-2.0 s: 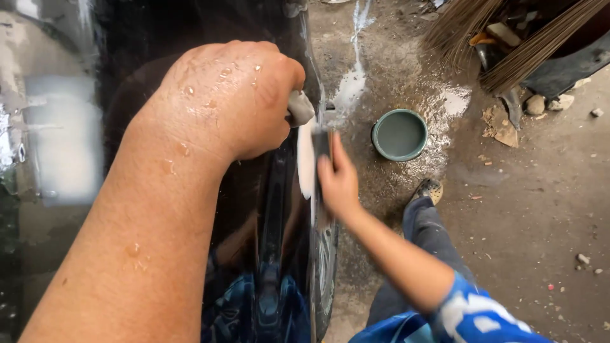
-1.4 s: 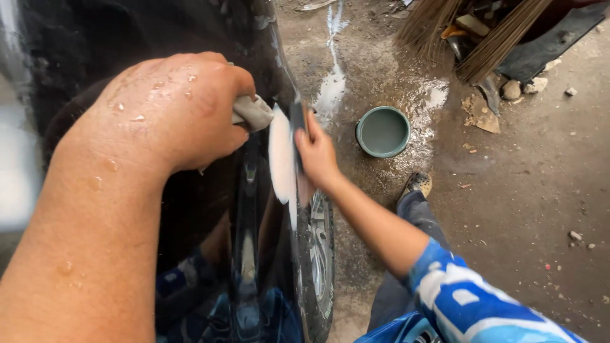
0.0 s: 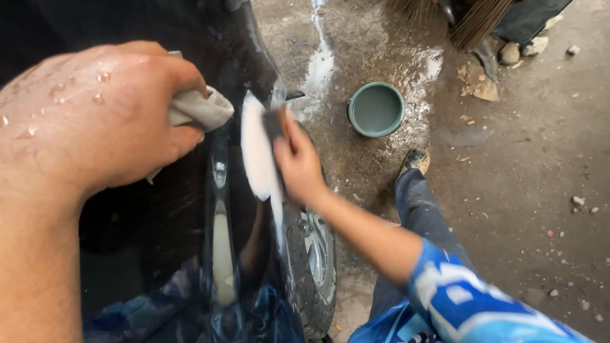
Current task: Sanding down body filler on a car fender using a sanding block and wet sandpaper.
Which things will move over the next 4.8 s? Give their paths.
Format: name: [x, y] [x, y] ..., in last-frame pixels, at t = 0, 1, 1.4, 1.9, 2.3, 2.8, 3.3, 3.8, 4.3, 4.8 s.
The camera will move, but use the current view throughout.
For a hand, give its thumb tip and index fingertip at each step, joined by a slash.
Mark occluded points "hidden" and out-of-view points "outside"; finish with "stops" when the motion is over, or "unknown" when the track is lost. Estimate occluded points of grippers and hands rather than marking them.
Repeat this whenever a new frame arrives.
wooden sanding block wrapped in dark sandpaper: [278, 138] [281, 214] [281, 173] [279, 189] [273, 175] [272, 230] [282, 226] [281, 197] [276, 155] [278, 140]
crumpled grey rag: [200, 108] [199, 105] [199, 119] [205, 114] [189, 119] [191, 100] [201, 103] [205, 110] [208, 113] [211, 115]
left hand: [188, 139]/[193, 96] [180, 137]/[184, 92] [178, 144]/[187, 101] [172, 139]/[192, 103] [163, 140]/[179, 106] [164, 127]/[178, 88] [176, 124]/[193, 85] [181, 134]/[192, 103] [181, 129]/[201, 97] [182, 127]/[198, 107]
right hand: [279, 139]/[289, 106] [283, 219]/[291, 180] [277, 175]/[287, 142] [276, 184]/[285, 154] [267, 165]/[281, 137] [266, 228]/[279, 186] [277, 232]/[288, 188] [276, 189]/[292, 156] [268, 141]/[285, 115] [270, 124]/[284, 96]

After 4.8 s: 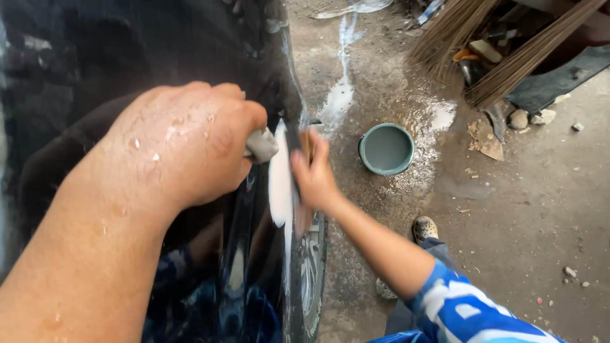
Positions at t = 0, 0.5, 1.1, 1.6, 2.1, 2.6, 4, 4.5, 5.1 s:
wooden sanding block wrapped in dark sandpaper: [300, 171] [307, 156] [303, 162] [295, 202] [291, 242] [290, 247] [284, 227] [295, 205] [299, 163]
crumpled grey rag: [261, 145] [265, 149] hidden hidden [249, 169] [243, 170] [257, 181] [252, 185] [255, 173]
left hand: [235, 152]/[250, 135] [232, 153]/[247, 146] [212, 183]/[218, 185] [213, 176]/[217, 179] [212, 176]/[220, 175] [216, 176]/[220, 177] [224, 177]/[227, 174] [215, 188]/[225, 184] [219, 174]/[223, 177]
right hand: [296, 156]/[311, 132] [300, 135]/[317, 120] [298, 146]/[315, 126] [290, 191]/[309, 163] [290, 222]/[308, 192] [289, 221]/[307, 190] [284, 234]/[305, 208] [293, 204]/[310, 181] [295, 145]/[310, 128]

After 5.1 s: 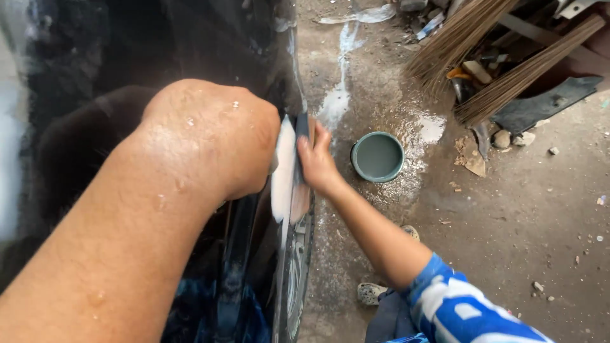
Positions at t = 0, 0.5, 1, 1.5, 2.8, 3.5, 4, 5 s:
wooden sanding block wrapped in dark sandpaper: [303, 157] [297, 188] [291, 224] [293, 239] [304, 208] [306, 182] [399, 214] [495, 284]
crumpled grey rag: [274, 162] [269, 155] [266, 158] [269, 157] [271, 170] [281, 172] [240, 152] [321, 227]
left hand: [238, 160]/[240, 163] [231, 159]/[239, 158] [231, 165]/[240, 157] [238, 161]/[246, 157] [223, 195]/[235, 178] [240, 189]/[235, 179] [222, 162]/[218, 148] [318, 217]/[305, 209]
right hand: [301, 139]/[316, 123] [295, 166]/[315, 143] [291, 210]/[310, 178] [293, 218]/[311, 187] [301, 208]/[316, 176] [303, 178]/[318, 151] [405, 185]/[397, 173] [487, 267]/[497, 250]

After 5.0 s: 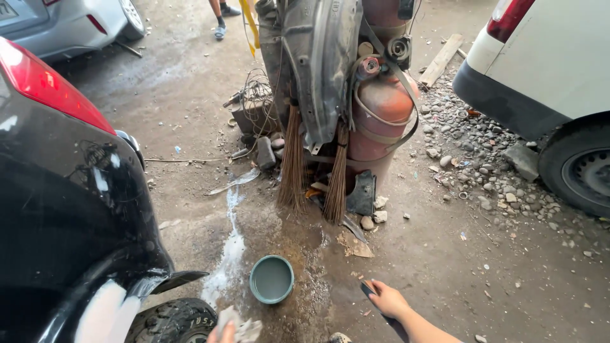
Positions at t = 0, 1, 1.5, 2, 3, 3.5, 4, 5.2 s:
wooden sanding block wrapped in dark sandpaper: [383, 307] [303, 283] [305, 312] [291, 341] outside [264, 309] [265, 301] outside
crumpled grey rag: [238, 326] [297, 291] [285, 295] [283, 304] outside hidden hidden hidden
left hand: [231, 317]/[222, 316] [314, 296]/[289, 288] [284, 300]/[276, 281] [297, 305]/[277, 299] outside [153, 298]/[144, 291] outside [37, 309]/[32, 315]
right hand: [369, 296]/[373, 279] [296, 290]/[301, 270] [297, 285]/[288, 287] [277, 309]/[273, 313] outside [256, 293]/[256, 298] [258, 280]/[254, 291] [147, 341]/[157, 315]

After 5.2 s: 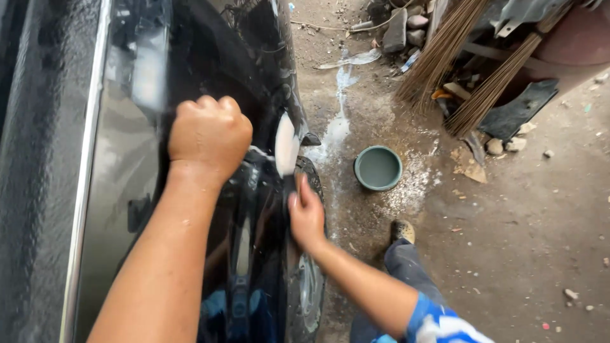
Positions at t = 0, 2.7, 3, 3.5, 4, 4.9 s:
wooden sanding block wrapped in dark sandpaper: [295, 205] [301, 162] [297, 213] [303, 159] [304, 151] [308, 145]
crumpled grey rag: hidden hidden [171, 24] [252, 102] [252, 96] [251, 92]
right hand: [291, 197]/[299, 177] [300, 164]/[309, 149] [299, 209]/[308, 190] [300, 164]/[310, 146] [301, 150]/[311, 135] [306, 148]/[315, 131]

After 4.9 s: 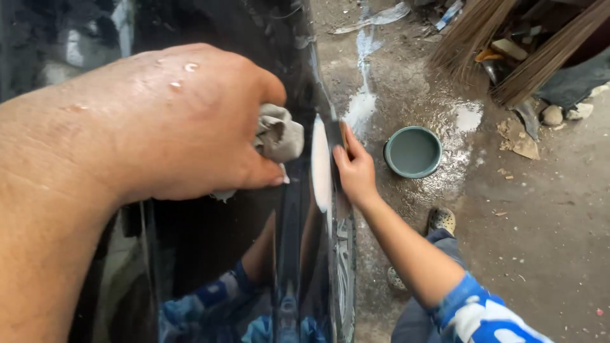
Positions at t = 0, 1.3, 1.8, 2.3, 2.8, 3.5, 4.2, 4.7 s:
wooden sanding block wrapped in dark sandpaper: [337, 152] [338, 167] [336, 139] [331, 151] [328, 191] [338, 159] [329, 242] [326, 238]
crumpled grey rag: [278, 134] [285, 140] [252, 146] [252, 150] [250, 157] [249, 147] [238, 151] [251, 156]
left hand: [266, 180]/[248, 142] [274, 176]/[254, 139] [266, 189]/[247, 147] [261, 192]/[243, 152] [260, 190]/[242, 151] [268, 186]/[249, 141] [253, 189]/[233, 151] [261, 192]/[239, 156]
right hand: [336, 158]/[345, 134] [335, 165]/[344, 142] [332, 150]/[343, 125] [328, 162]/[338, 140] [328, 188]/[338, 162] [332, 151]/[342, 132] [326, 222]/[338, 188] [328, 234]/[337, 203]

